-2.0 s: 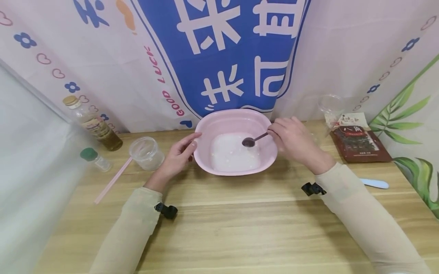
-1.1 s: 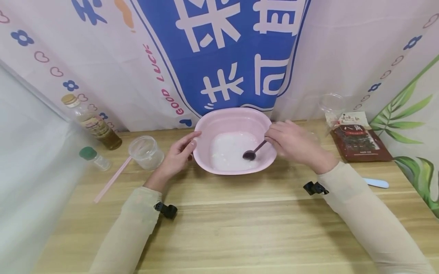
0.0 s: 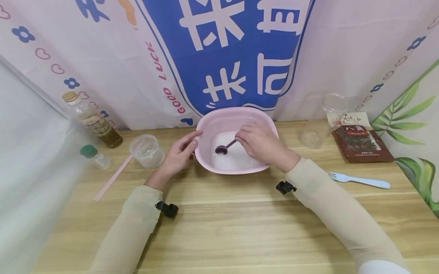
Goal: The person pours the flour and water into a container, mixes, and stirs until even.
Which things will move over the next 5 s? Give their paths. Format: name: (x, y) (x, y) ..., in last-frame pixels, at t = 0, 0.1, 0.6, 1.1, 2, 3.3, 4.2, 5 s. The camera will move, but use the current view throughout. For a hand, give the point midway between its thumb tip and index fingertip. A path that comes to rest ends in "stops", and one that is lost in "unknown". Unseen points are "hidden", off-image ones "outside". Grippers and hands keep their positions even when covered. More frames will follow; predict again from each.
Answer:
dark brown spoon: (230, 145) (231, 140) (226, 151) (253, 129) (257, 148) (232, 148) (252, 153) (260, 134)
right hand: (231, 139) (231, 137) (226, 143) (254, 128) (259, 141) (234, 148) (253, 142) (256, 134)

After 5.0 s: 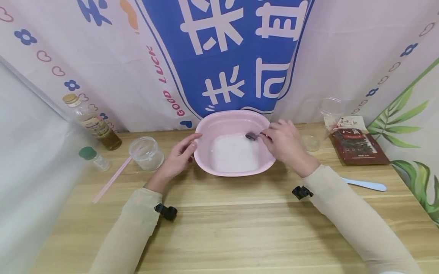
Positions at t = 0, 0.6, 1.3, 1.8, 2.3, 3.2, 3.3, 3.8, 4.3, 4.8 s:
dark brown spoon: (259, 136) (231, 156) (254, 136) (231, 159) (227, 155) (260, 137) (256, 142) (245, 161) (262, 137) (247, 156)
right hand: (254, 136) (235, 155) (252, 137) (235, 156) (231, 152) (258, 135) (256, 140) (249, 154) (261, 137) (250, 153)

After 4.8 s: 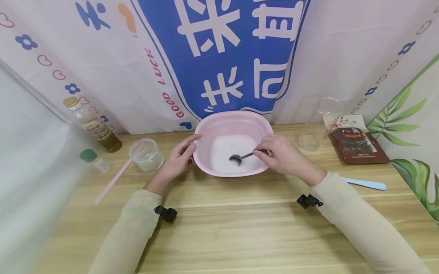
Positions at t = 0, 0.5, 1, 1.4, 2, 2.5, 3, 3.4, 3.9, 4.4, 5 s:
dark brown spoon: (246, 156) (244, 161) (256, 140) (246, 139) (253, 137) (253, 135) (257, 137) (242, 149) (248, 139) (251, 138) (251, 133)
right hand: (249, 153) (249, 155) (258, 139) (250, 138) (253, 136) (255, 136) (258, 138) (247, 147) (253, 140) (257, 136) (253, 134)

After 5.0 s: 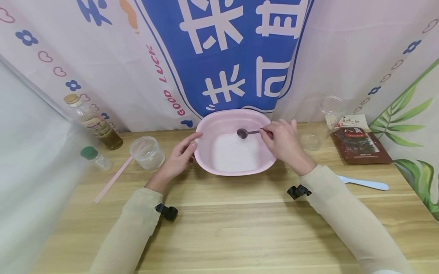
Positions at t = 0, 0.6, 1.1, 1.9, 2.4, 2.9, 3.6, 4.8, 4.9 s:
dark brown spoon: (252, 132) (244, 135) (250, 136) (256, 135) (261, 139) (257, 137) (259, 138) (241, 134) (242, 133)
right hand: (255, 133) (244, 137) (253, 133) (256, 136) (263, 136) (259, 138) (256, 140) (240, 134) (241, 133)

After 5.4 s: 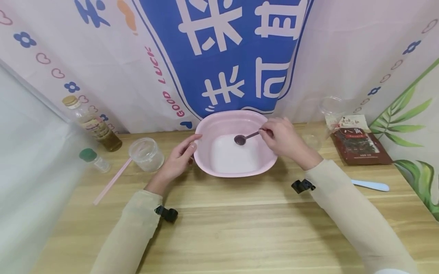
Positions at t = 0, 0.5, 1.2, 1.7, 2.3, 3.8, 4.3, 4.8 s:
dark brown spoon: (250, 136) (229, 161) (258, 159) (265, 149) (262, 135) (244, 143) (247, 143) (257, 146)
right hand: (253, 134) (234, 156) (262, 151) (267, 142) (267, 133) (251, 138) (252, 139) (263, 139)

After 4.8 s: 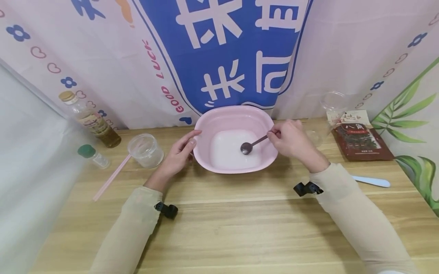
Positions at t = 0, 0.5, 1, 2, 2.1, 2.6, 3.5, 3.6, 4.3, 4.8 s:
dark brown spoon: (257, 142) (256, 132) (260, 134) (245, 137) (242, 140) (250, 132) (253, 136) (247, 140) (235, 139) (245, 131)
right hand: (263, 136) (263, 128) (267, 129) (253, 134) (249, 136) (258, 130) (258, 133) (253, 136) (240, 136) (246, 131)

